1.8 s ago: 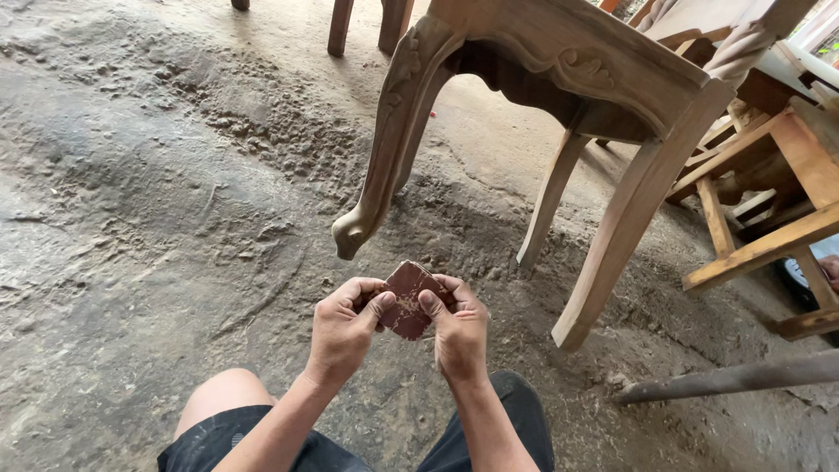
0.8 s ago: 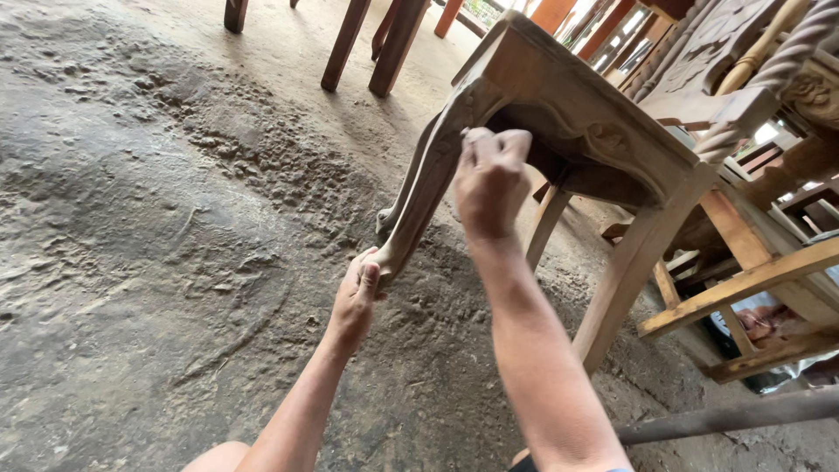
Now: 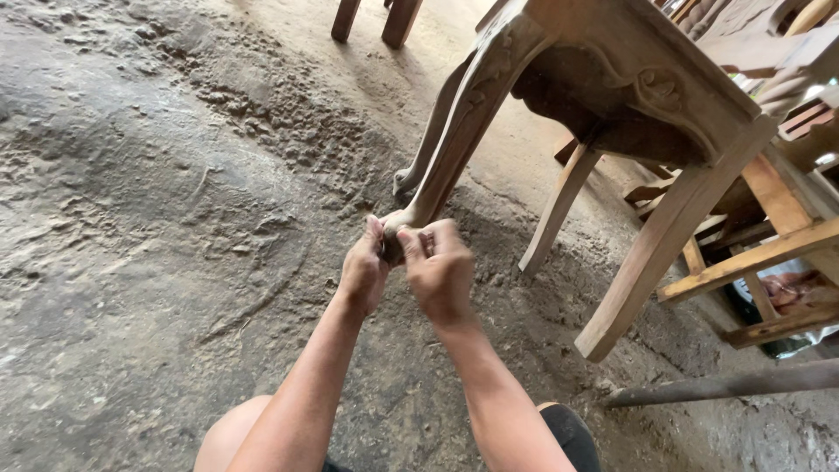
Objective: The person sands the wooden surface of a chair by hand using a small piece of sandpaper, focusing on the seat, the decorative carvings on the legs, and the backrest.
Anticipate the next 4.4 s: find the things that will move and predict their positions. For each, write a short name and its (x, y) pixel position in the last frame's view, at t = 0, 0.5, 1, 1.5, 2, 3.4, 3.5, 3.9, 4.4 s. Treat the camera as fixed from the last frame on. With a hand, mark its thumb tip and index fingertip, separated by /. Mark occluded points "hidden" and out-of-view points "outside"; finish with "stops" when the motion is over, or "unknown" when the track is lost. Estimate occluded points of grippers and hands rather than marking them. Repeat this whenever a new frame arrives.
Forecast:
carved wooden chair with twisted back posts: (642, 85) (600, 80) (600, 80) (600, 80) (544, 82) (589, 70) (592, 56) (602, 62) (603, 57)
small folded piece of sandpaper: (426, 243) (452, 344) (384, 329) (409, 331) (343, 302) (372, 218) (368, 230) (363, 257) (361, 270)
left hand: (365, 221)/(401, 219) (451, 360)/(430, 298) (410, 359)/(399, 349) (426, 357)/(393, 310) (345, 287)/(319, 268) (362, 224)/(364, 213) (376, 236)/(369, 215) (378, 263)/(369, 237) (356, 285)/(353, 255)
right hand: (415, 242)/(425, 247) (456, 331)/(457, 330) (423, 354)/(427, 341) (422, 343)/(411, 347) (343, 131)/(382, 130) (374, 114)/(386, 125) stops

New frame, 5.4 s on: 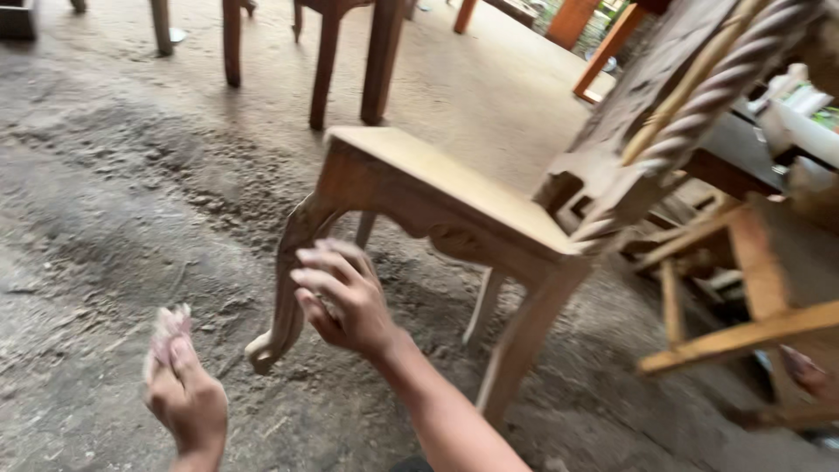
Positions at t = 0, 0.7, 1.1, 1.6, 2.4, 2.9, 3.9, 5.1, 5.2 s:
carved wooden chair with twisted back posts: (465, 216) (465, 216) (459, 353) (449, 436) hidden hidden hidden hidden hidden
small folded piece of sandpaper: (169, 330) outside outside outside hidden hidden hidden hidden hidden
left hand: (182, 343)/(180, 313) outside outside outside unknown
right hand: (303, 289)/(298, 275) (748, 137)/(741, 131) (664, 213)/(689, 189) (513, 435)/(517, 409) unknown

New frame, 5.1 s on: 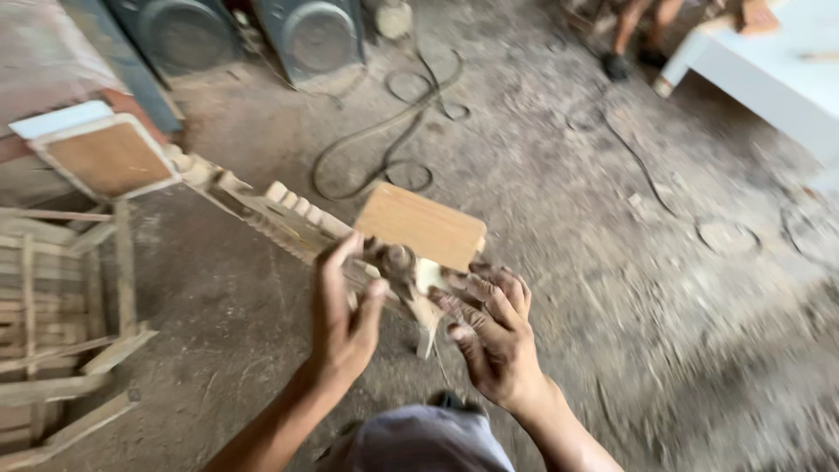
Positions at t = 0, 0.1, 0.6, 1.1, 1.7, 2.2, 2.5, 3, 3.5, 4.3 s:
carved wooden chair with twisted back posts: (387, 243) (387, 243) (387, 243) (381, 260) (365, 223) (361, 236) (360, 232) (345, 233) (345, 237) (354, 247)
small folded piece of sandpaper: (431, 277) (422, 330) (356, 364) (479, 229) (457, 232) (469, 200) (440, 184) (397, 187) (410, 216) (462, 219)
left hand: (384, 293)/(363, 256) (380, 327)/(381, 321) (347, 372)/(353, 377) (395, 164)/(371, 161) (385, 148)/(365, 170) (387, 146)/(366, 171) (388, 140)/(366, 167) (378, 131)/(359, 158) (379, 142)/(361, 168) (396, 145)/(379, 170)
right hand: (442, 327)/(432, 296) (414, 358)/(413, 326) (342, 411)/(352, 351) (488, 241)/(471, 224) (459, 241)/(457, 215) (478, 214)/(465, 194) (449, 200)/(446, 173) (409, 218)/(398, 189) (405, 235)/(385, 208) (453, 229)/(444, 199)

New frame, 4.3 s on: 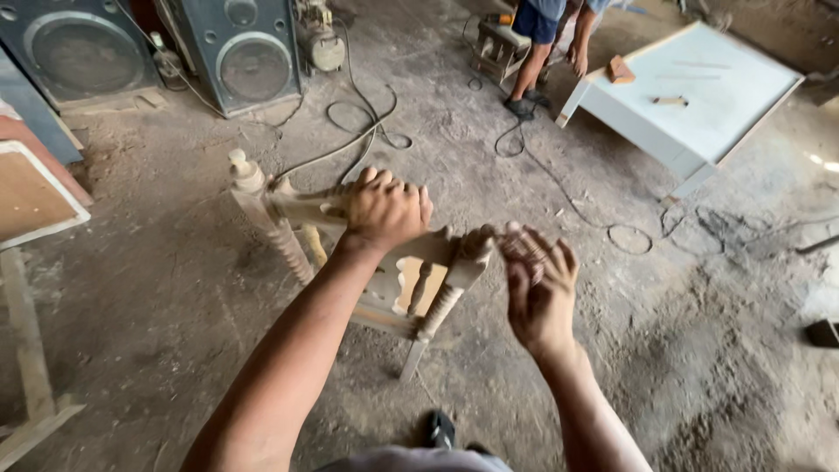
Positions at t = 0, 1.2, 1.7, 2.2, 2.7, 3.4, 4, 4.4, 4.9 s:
carved wooden chair with twisted back posts: (387, 282) (529, 328) (529, 328) (529, 328) (529, 328) (451, 446) (432, 447) (418, 437) (414, 449)
small folded piece of sandpaper: (513, 246) (550, 403) (496, 392) (456, 400) (409, 411) (403, 371) (457, 396) (418, 409) (355, 429)
left hand: (422, 187)/(400, 210) (721, 424)/(666, 383) (582, 471)/(561, 443) outside outside/(393, 471) (378, 405)/(367, 398) (376, 392)/(354, 398) (349, 388)/(330, 384) (346, 397)/(327, 397)
right hand: (507, 255)/(494, 231) (548, 416)/(529, 411) (504, 394)/(491, 395) (452, 412)/(445, 409) (410, 419)/(393, 402) (408, 381)/(395, 382) (452, 399)/(456, 394) (467, 321)/(464, 316) (363, 422)/(366, 415)

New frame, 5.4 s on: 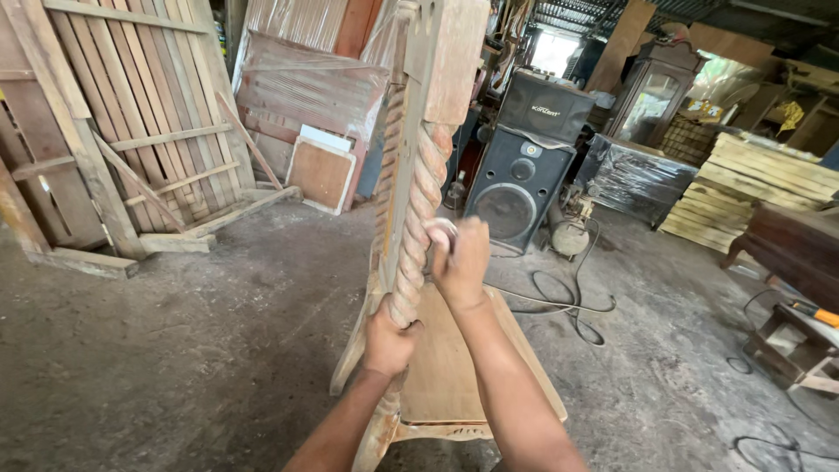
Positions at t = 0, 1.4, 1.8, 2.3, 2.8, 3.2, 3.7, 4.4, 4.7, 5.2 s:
carved wooden chair with twisted back posts: (433, 354) (439, 347) (444, 344) (437, 331) (435, 338) (430, 339) (432, 341) (425, 348) (434, 349) (439, 343)
small folded piece of sandpaper: (440, 231) (453, 195) (459, 189) (474, 186) (439, 132) (475, 130) (431, 166) (428, 177) (445, 166) (450, 226)
right hand: (436, 232)/(437, 229) (455, 208)/(459, 206) (452, 185)/(450, 180) (462, 183)/(466, 183) (448, 145)/(456, 141) (472, 155)/(472, 139) (449, 181)/(436, 149) (430, 194)/(432, 157) (441, 192)/(444, 160) (456, 237)/(451, 223)

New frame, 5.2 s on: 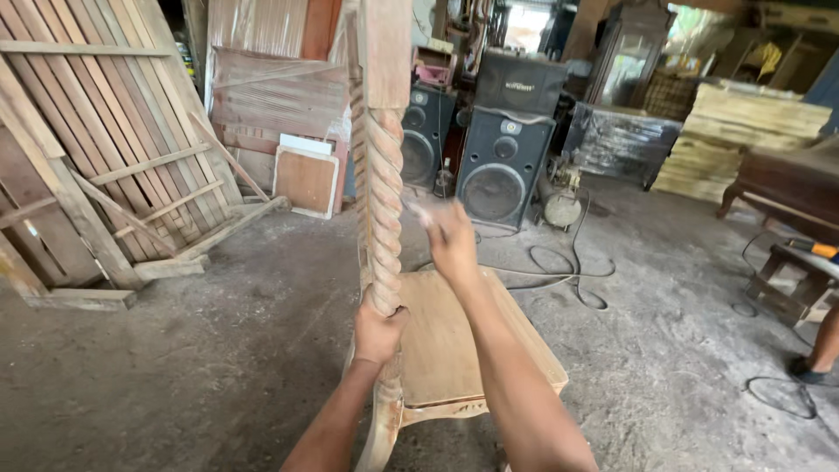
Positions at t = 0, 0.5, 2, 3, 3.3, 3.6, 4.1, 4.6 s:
carved wooden chair with twisted back posts: (426, 328) (439, 343) (447, 321) (444, 320) (434, 322) (451, 330) (451, 330) (469, 312)
small folded piece of sandpaper: (418, 210) (444, 438) (328, 302) hidden hidden (331, 434) (407, 308) (400, 305)
left hand: (402, 317)/(390, 294) (371, 465)/(372, 445) (306, 307)/(306, 291) (364, 346)/(369, 334) (351, 353)/(357, 340) (347, 433)/(344, 418) (416, 251)/(360, 224) (367, 233)/(354, 210)
right hand: (425, 220)/(419, 206) (444, 443)/(439, 435) (438, 369)/(446, 343) (439, 367)/(447, 344) (437, 366)/(446, 339) (405, 420)/(412, 397) (406, 325)/(407, 311) (392, 310)/(405, 305)

